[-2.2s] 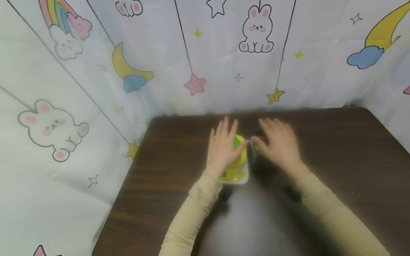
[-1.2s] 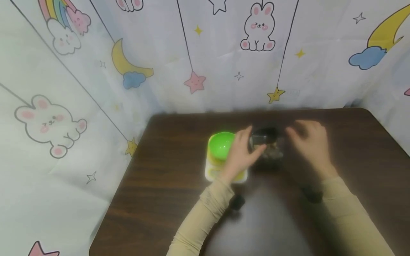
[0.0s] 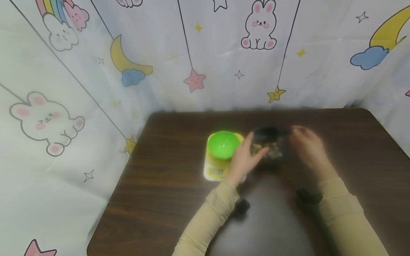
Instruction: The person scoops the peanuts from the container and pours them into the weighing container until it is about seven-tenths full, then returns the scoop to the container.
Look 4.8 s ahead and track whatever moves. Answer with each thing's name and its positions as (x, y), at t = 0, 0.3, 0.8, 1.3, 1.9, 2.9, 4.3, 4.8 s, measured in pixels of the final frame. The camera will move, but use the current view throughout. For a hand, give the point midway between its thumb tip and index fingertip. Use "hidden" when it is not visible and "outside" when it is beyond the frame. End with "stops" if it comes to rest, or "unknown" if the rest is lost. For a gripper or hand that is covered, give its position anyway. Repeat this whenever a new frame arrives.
black scoop: (274, 134) (279, 133) (285, 126) (280, 129) (277, 132) stops
right hand: (296, 131) (300, 125) (300, 117) (292, 121) (287, 123) (284, 121) (291, 123) (291, 124)

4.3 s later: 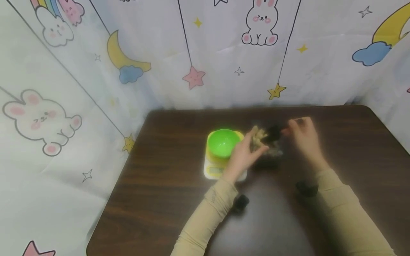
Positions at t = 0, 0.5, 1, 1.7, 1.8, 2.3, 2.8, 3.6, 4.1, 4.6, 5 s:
right hand: (293, 120) (293, 122) (291, 124) (294, 125) (295, 124) (292, 124) (293, 126) (294, 127) (301, 128) (305, 129) (307, 130)

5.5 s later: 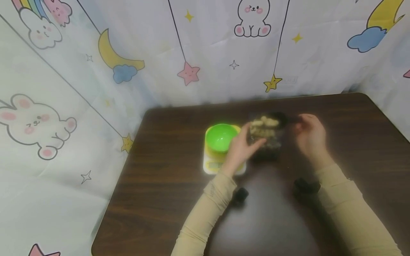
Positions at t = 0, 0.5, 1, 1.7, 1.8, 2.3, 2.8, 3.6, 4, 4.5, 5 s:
black scoop: (279, 120) (270, 114) (254, 113) (248, 117) (247, 117) (246, 120) (243, 122) (243, 126) (244, 123) (267, 108) (281, 115)
left hand: (260, 130) (252, 126) (232, 122) (219, 132) (220, 134) (223, 137) (226, 138) (224, 138) (221, 135) (238, 124) (260, 127)
right hand: (306, 116) (297, 110) (279, 110) (269, 114) (268, 114) (264, 115) (261, 115) (257, 116) (261, 112) (288, 96) (296, 101)

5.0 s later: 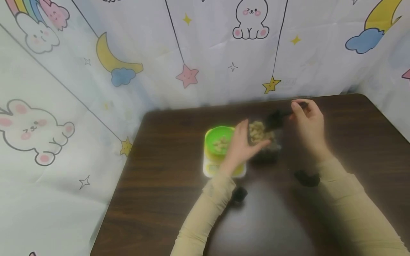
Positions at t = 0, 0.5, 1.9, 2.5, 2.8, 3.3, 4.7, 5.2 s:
black scoop: (280, 117) (276, 122) (271, 124) (272, 123) (270, 124) (265, 124) (273, 126) (274, 124)
right hand: (295, 103) (286, 111) (283, 118) (289, 114) (286, 116) (276, 117) (294, 121) (298, 118)

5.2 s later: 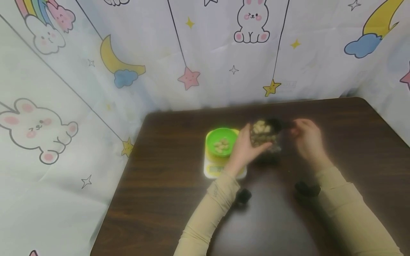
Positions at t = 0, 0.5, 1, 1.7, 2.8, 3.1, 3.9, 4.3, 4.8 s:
black scoop: (275, 126) (272, 116) (256, 116) (244, 123) (240, 128) (239, 129) (253, 119) (271, 112) (278, 121)
left hand: (262, 132) (252, 126) (238, 125) (220, 137) (224, 142) (222, 142) (231, 131) (251, 128) (264, 130)
right hand: (298, 120) (297, 111) (278, 110) (263, 115) (255, 117) (255, 116) (272, 106) (291, 99) (294, 103)

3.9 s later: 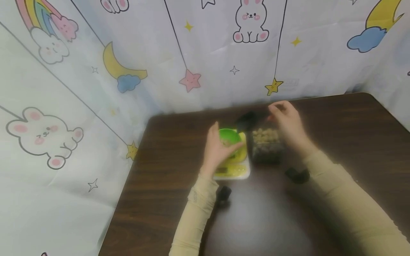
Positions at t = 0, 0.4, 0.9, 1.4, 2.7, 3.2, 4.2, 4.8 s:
black scoop: (253, 119) (271, 112) (279, 121) (279, 123) (268, 128) (267, 128) (269, 127) (270, 130)
left hand: (232, 131) (251, 128) (265, 130) stops
right hand: (271, 106) (291, 98) (294, 102) (290, 105) (276, 114) (276, 116) (287, 114) (292, 115)

